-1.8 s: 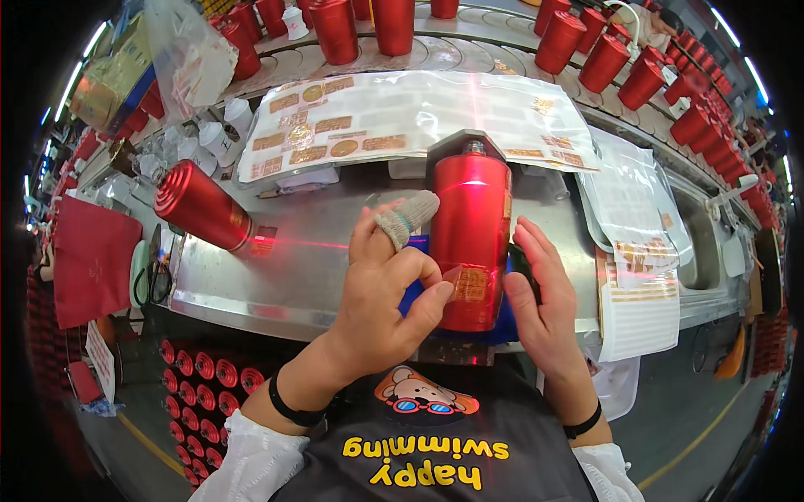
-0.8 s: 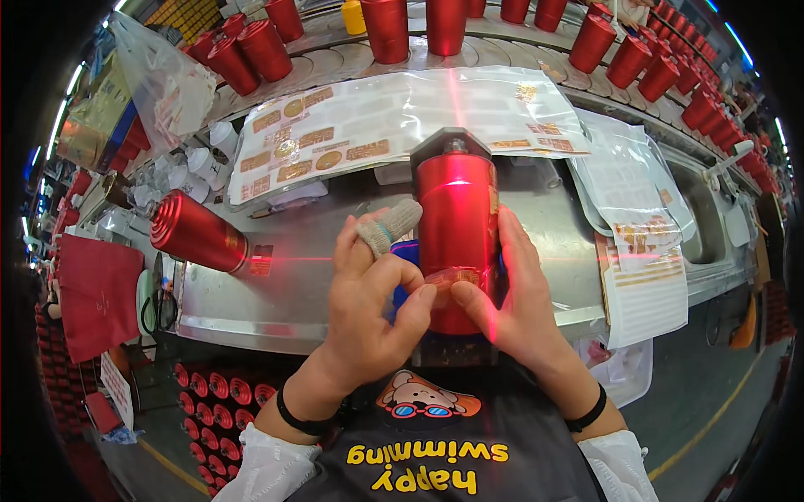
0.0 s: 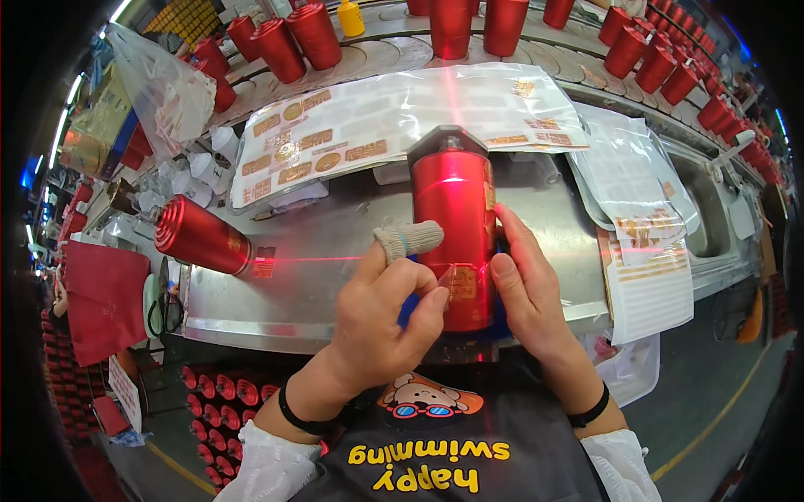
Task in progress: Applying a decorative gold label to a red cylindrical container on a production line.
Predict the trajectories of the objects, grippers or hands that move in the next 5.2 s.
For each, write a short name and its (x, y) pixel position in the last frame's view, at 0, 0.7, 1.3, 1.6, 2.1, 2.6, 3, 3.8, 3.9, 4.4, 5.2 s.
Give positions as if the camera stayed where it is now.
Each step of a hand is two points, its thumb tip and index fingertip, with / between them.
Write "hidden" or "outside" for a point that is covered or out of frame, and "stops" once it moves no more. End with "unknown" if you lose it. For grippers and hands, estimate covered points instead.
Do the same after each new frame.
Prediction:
gold decorative label: (459, 281) (462, 283) (444, 286) (455, 287) (448, 288) (450, 285) stops
left hand: (435, 291)/(428, 287) (446, 299)/(441, 299) (419, 284)/(417, 281) (422, 290)/(420, 293) (420, 288)/(415, 288) (417, 286)/(408, 290) (410, 285)/(401, 289) (418, 290)/(405, 286) (421, 290)/(407, 285) (412, 286)/(403, 250) (416, 283)/(405, 250)

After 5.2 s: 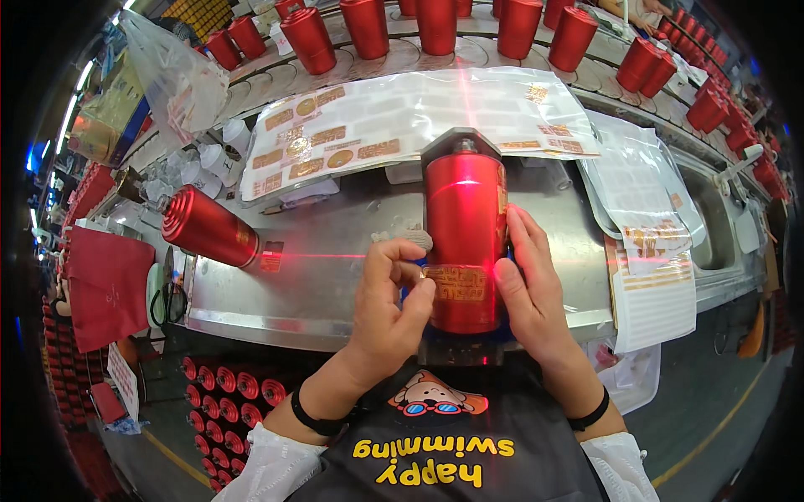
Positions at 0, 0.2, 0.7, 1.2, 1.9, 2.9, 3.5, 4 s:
left hand: (425, 284)/(415, 250) (427, 283)/(416, 250) (429, 284)/(420, 254) (442, 277)/(418, 239) (477, 278)/(440, 214) (436, 301)/(423, 269) (427, 272)/(422, 265) (424, 278)/(428, 248)
right hand: (485, 274)/(512, 212) (472, 278)/(511, 211) (482, 268)/(512, 210) (509, 255)/(511, 210) (501, 263)/(510, 213) (501, 268)/(513, 214) (500, 268)/(510, 213) (489, 279)/(512, 214)

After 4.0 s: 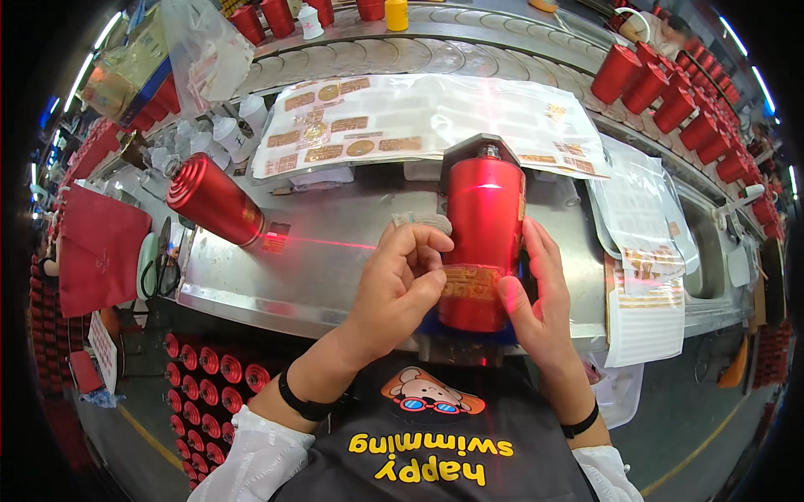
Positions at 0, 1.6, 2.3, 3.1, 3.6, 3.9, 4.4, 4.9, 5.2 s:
left hand: (439, 275)/(446, 246) (456, 269)/(443, 267) (450, 273)/(437, 277) (436, 280)/(430, 282) (459, 331)/(443, 273) (479, 334)/(471, 269) (461, 333)/(445, 262) (430, 312)/(444, 274) (431, 312)/(442, 274)
right hand: (500, 282)/(527, 223) (476, 281)/(530, 219) (497, 275)/(527, 219) (507, 275)/(528, 218) (510, 272)/(529, 217) unknown

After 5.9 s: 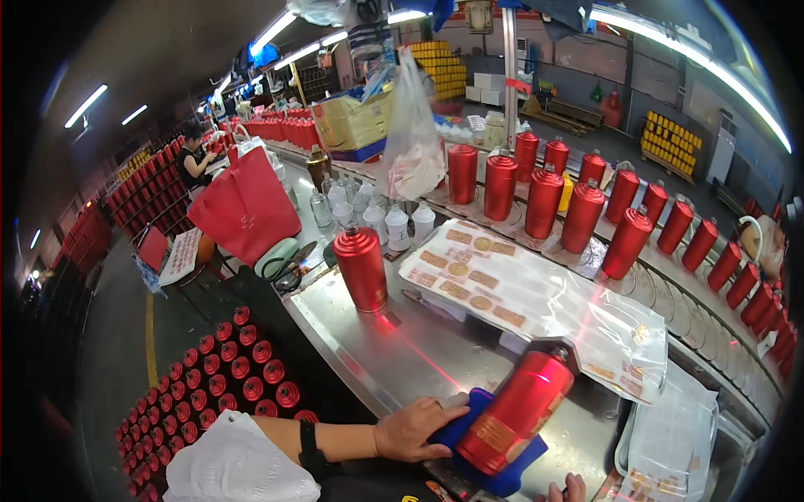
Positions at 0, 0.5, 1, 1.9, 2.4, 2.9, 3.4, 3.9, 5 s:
left hand: (451, 454)/(466, 406) (446, 451)/(456, 405) (463, 443)/(467, 397) (449, 446)/(456, 402) (446, 454)/(454, 407) (450, 456)/(461, 408) (443, 457)/(455, 406) (446, 454)/(460, 406) (444, 447)/(459, 402)
right hand: (544, 498)/(552, 485) outside/(545, 494) (555, 495)/(555, 482) (547, 496)/(554, 484) (543, 494)/(553, 486) (542, 487)/(548, 479) (534, 488)/(543, 477) (532, 486)/(543, 475) (530, 481)/(539, 470)

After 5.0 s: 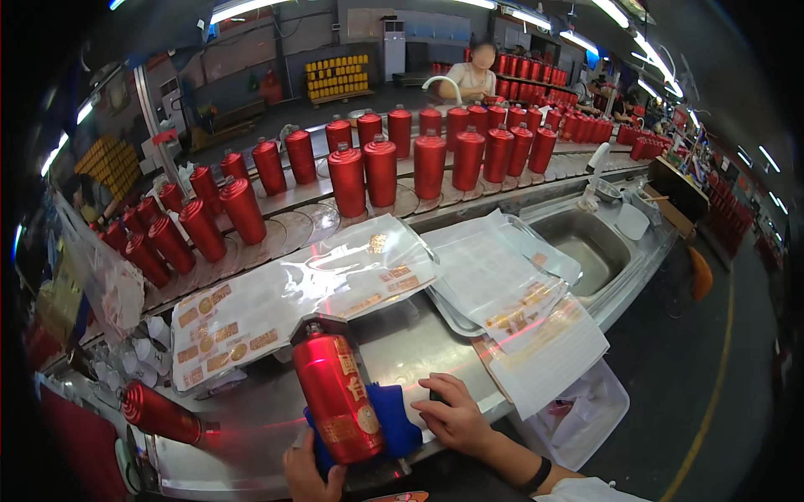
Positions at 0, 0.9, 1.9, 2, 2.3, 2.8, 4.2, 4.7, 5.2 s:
dark green scraper: hidden (457, 397) (402, 449) (397, 436) (407, 403) (408, 404) (399, 382) (407, 395) (397, 407)
left hand: (344, 465)/(309, 430) (373, 449)/(324, 404) (381, 465)/(326, 416) (382, 465)/(329, 417) (382, 447)/(333, 406) (380, 449)/(320, 409) (367, 455)/(314, 411) (370, 450)/(310, 406) (374, 450)/(349, 419)
right hand: (425, 415)/(416, 404) (450, 405)/(448, 374) (399, 462)/(381, 452) (395, 452)/(381, 438) (393, 395)/(395, 387) (399, 393)/(402, 387) (397, 380)/(396, 346) (398, 390)/(398, 369) (392, 398)/(391, 381)

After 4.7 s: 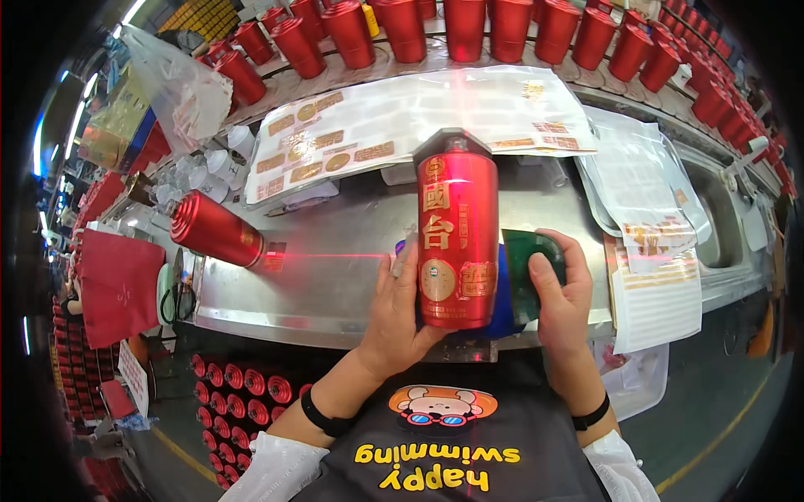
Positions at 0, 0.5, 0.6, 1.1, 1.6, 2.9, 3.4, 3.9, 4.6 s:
dark green scraper: (533, 270) (516, 280) (522, 278) (531, 280) (524, 291) (468, 316) (486, 247) (489, 288) (509, 308)
left hand: (458, 320)/(411, 244) (467, 322)/(462, 275) (464, 321)/(448, 270) (460, 320)/(432, 257) (451, 321)/(461, 274) (459, 314)/(419, 238) (461, 319)/(415, 243) (461, 314)/(420, 239) (463, 317)/(421, 236)
right hand: (528, 258)/(532, 234) (517, 266)/(519, 245) (520, 267)/(521, 245) (532, 270)/(534, 249) (523, 280)/(524, 255) (496, 341)/(478, 326) (503, 262)/(496, 246) (499, 321)/(487, 300) (508, 291)/(514, 288)

